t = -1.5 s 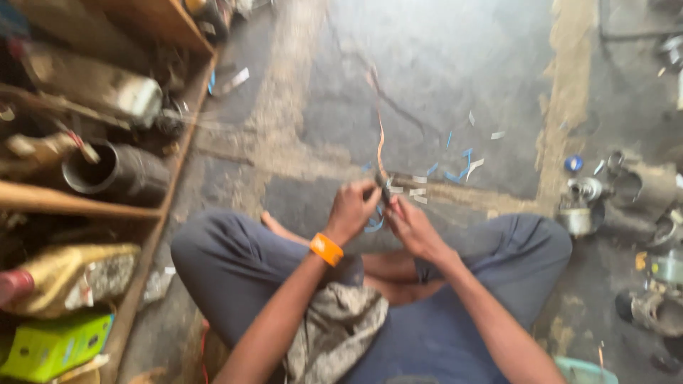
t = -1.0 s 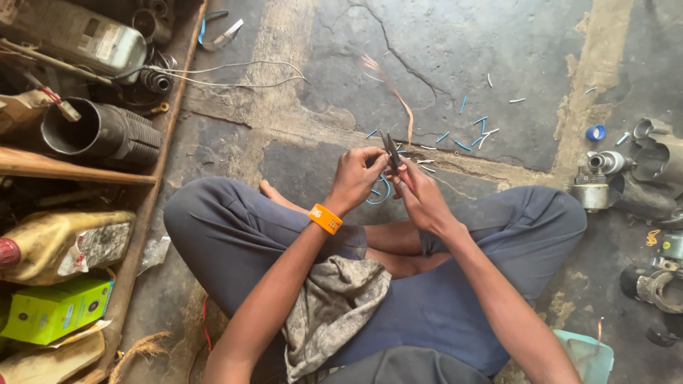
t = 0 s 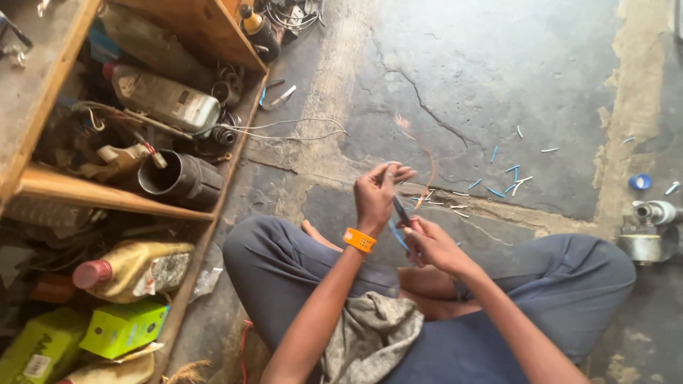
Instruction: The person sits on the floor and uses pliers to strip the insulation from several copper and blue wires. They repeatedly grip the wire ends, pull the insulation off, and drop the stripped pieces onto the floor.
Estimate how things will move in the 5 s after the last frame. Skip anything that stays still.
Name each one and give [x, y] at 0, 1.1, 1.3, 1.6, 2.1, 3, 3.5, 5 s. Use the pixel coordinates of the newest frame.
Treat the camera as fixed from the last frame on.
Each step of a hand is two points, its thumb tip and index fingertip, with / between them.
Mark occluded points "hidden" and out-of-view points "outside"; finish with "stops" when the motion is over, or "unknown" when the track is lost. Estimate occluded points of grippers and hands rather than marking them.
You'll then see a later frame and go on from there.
red-handled needle-nose pliers: [404, 219] [429, 203] [428, 201] [429, 203] [430, 203] [448, 197] [460, 192] [550, 198]
blue insulated wire: [397, 235] [403, 252] [404, 251] [404, 253] [406, 251] [404, 250] [397, 246] [343, 199]
bare copper wire strands: [429, 158] [437, 161] [439, 162] [440, 161] [441, 161] [434, 169] [435, 182] [356, 168]
left hand: [395, 167]/[402, 166] [426, 208]/[415, 210] [426, 210]/[417, 211] [426, 209]/[413, 214] [428, 208]/[415, 216] [424, 202]/[399, 214] [409, 191]/[388, 207] [301, 157]/[290, 173]
right hand: [405, 230]/[404, 235] [431, 220]/[428, 218] [429, 221]/[426, 220] [429, 222]/[427, 220] [430, 221]/[427, 221] [446, 209]/[442, 201] [458, 205]/[458, 191] [538, 196]/[539, 186]

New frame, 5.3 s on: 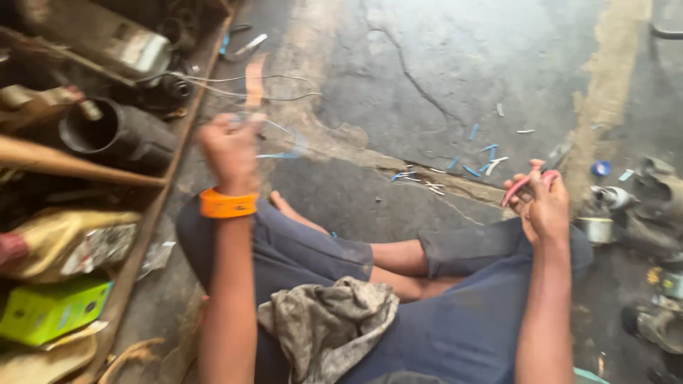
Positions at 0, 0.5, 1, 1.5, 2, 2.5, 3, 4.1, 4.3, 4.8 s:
red-handled needle-nose pliers: [545, 167] [427, 187] [440, 184] [400, 193] [468, 177] [549, 159] [447, 186] [440, 175] [464, 154] [482, 146]
blue insulated wire: [288, 153] [339, 207] [350, 212] [352, 211] [310, 176] [337, 199] [329, 188] [325, 182] [354, 212] [363, 194]
bare copper wire strands: [254, 80] [361, 148] [379, 148] [370, 198] [365, 154] [400, 193] [397, 184] [370, 146] [410, 155] [450, 171]
left hand: [260, 119]/[244, 135] [340, 141]/[326, 164] [346, 142]/[329, 170] [350, 153]/[341, 173] [271, 116]/[266, 143] [337, 155]/[323, 158] [322, 142]/[309, 157] [324, 134]/[309, 156] [371, 168]/[354, 180] [420, 223]/[396, 232]
right hand: [539, 173]/[537, 164] [430, 199]/[421, 189] [437, 188]/[430, 178] [384, 202]/[383, 203] [451, 185]/[444, 192] [537, 154]/[530, 147] [455, 197]/[439, 180] [437, 182]/[433, 185] [459, 160]/[453, 167] [478, 151]/[473, 156]

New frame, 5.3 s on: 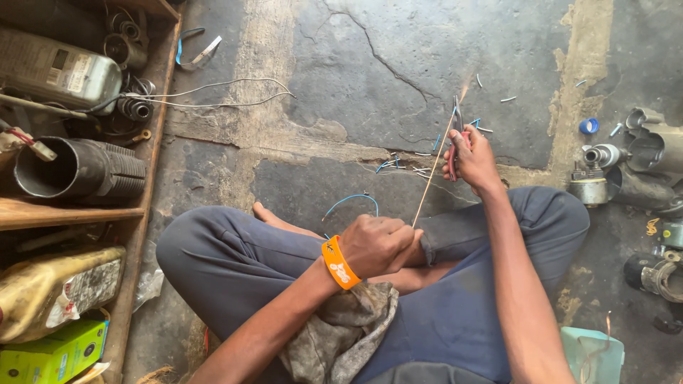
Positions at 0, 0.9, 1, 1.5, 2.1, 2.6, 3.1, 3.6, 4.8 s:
red-handled needle-nose pliers: [458, 125] [454, 125] [454, 125] [462, 126] [461, 126] [464, 127] [468, 124] [478, 122] [433, 139]
blue insulated wire: [357, 196] [361, 202] [360, 201] [366, 206] [368, 215] [367, 224] [370, 228] [372, 228] [336, 183]
bare copper wire strands: [434, 169] [438, 175] [438, 175] [446, 186] [444, 196] [447, 202] [447, 211] [449, 212] [373, 92]
left hand: [420, 236]/[398, 243] [425, 255]/[408, 258] [424, 256]/[409, 259] [430, 273]/[415, 278] [425, 298]/[416, 295] [428, 311]/[416, 309] [436, 316]/[413, 327] [425, 328]/[402, 340] [331, 153]/[339, 148]
right hand: [452, 131]/[449, 137] [450, 133]/[448, 140] [450, 132]/[448, 140] [455, 132]/[453, 137] [454, 133]/[455, 138] [456, 132]/[457, 139] [461, 129]/[463, 136] [472, 128]/[473, 136] [432, 147]/[433, 153]

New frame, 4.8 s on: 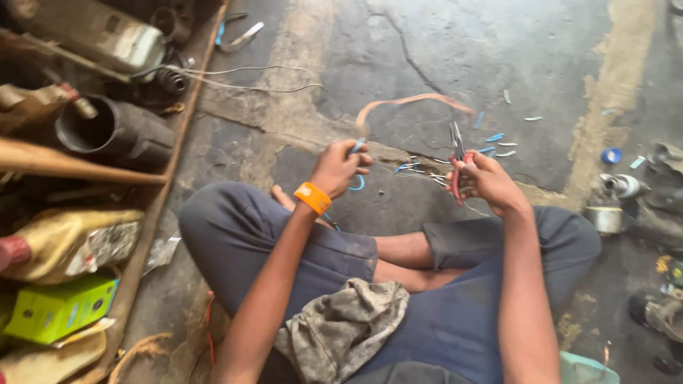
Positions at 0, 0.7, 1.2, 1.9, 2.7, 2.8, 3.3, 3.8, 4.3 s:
red-handled needle-nose pliers: [460, 153] [392, 167] [391, 163] [390, 165] [388, 174] [394, 170] [393, 176] [377, 206] [434, 176]
blue insulated wire: [359, 183] [360, 191] [365, 195] [363, 196] [360, 203] [333, 183] [356, 199] [352, 211] [360, 199]
bare copper wire strands: [408, 99] [434, 108] [438, 109] [433, 113] [443, 113] [454, 113] [445, 114] [415, 127] [435, 138]
left hand: [358, 153]/[366, 150] [372, 155]/[377, 159] [378, 157]/[381, 164] [379, 159]/[380, 166] [378, 167]/[381, 165] [384, 172]/[387, 171] [365, 149]/[367, 158] [374, 183]/[379, 183] [374, 180]/[375, 182]
right hand: [458, 160]/[458, 166] [394, 182]/[384, 165] [389, 177]/[380, 161] [379, 187]/[379, 180] [377, 192]/[389, 190] [381, 188]/[395, 194] [378, 195]/[396, 198] [380, 223]/[373, 220] [409, 192]/[410, 170]

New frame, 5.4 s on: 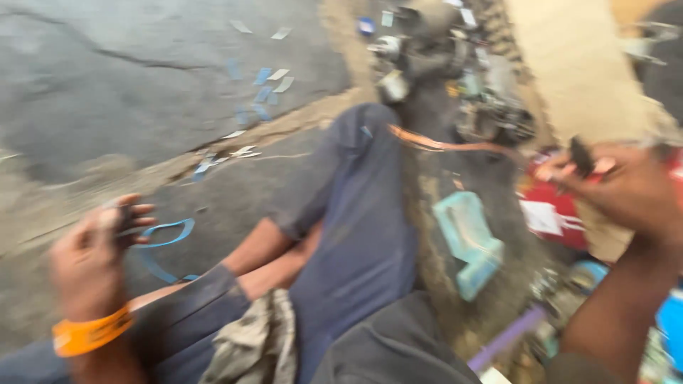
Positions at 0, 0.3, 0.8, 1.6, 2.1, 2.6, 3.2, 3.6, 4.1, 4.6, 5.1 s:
red-handled needle-nose pliers: [583, 162] [504, 239] [369, 177] [244, 146] [219, 176] [206, 182] [182, 201] [191, 202] [178, 202] [180, 203] [184, 203]
blue insulated wire: [169, 233] [177, 223] [218, 232] [194, 235] [215, 253] [198, 252] [191, 242] [194, 246] [201, 244] [202, 248] [205, 250]
bare copper wire strands: [459, 146] [447, 206] [440, 206] [422, 206] stops
left hand: [111, 209]/[131, 199] [126, 212]/[137, 193] [203, 216]/[191, 192] [195, 242]/[184, 239] [202, 213]/[194, 204] [142, 203]/[147, 198] [159, 201]/[170, 201] [163, 202]/[173, 203] [161, 204]/[172, 205] [161, 207]/[162, 207] [166, 209]/[164, 208]
right hand: [552, 181]/[551, 168] [495, 249]/[506, 254] [362, 187]/[349, 180] [228, 165]/[235, 159] [206, 200]/[210, 191] [211, 208]/[198, 189] [204, 221]/[174, 194] [208, 230]/[201, 221] [211, 221]/[185, 216] [213, 223]/[195, 222] [218, 219]/[204, 223]

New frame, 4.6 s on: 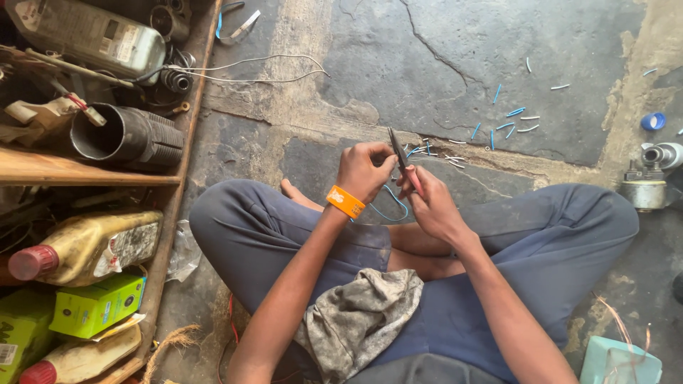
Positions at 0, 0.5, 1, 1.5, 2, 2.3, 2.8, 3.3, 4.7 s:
red-handled needle-nose pliers: [403, 161] [405, 163] [406, 155] [410, 151] [425, 156] [418, 150] [421, 149] [446, 146] [426, 152]
blue insulated wire: [394, 204] [394, 206] [389, 201] [399, 147] [417, 167] [386, 197] [388, 211] [389, 213] [383, 201]
left hand: [395, 155]/[392, 155] [396, 159]/[393, 157] [388, 152]/[390, 150] [402, 89]/[414, 90] [415, 156]/[411, 149] [418, 157]/[407, 152] [420, 152]/[406, 155] [421, 151]/[402, 158] [405, 139]/[409, 138]
right hand: [412, 191]/[402, 182] [418, 191]/[407, 187] [413, 179]/[406, 167] [419, 170]/[412, 170] [430, 171]/[428, 178] [427, 189]/[423, 178] [429, 186]/[419, 175] [443, 167]/[433, 161] [434, 183]/[425, 176]

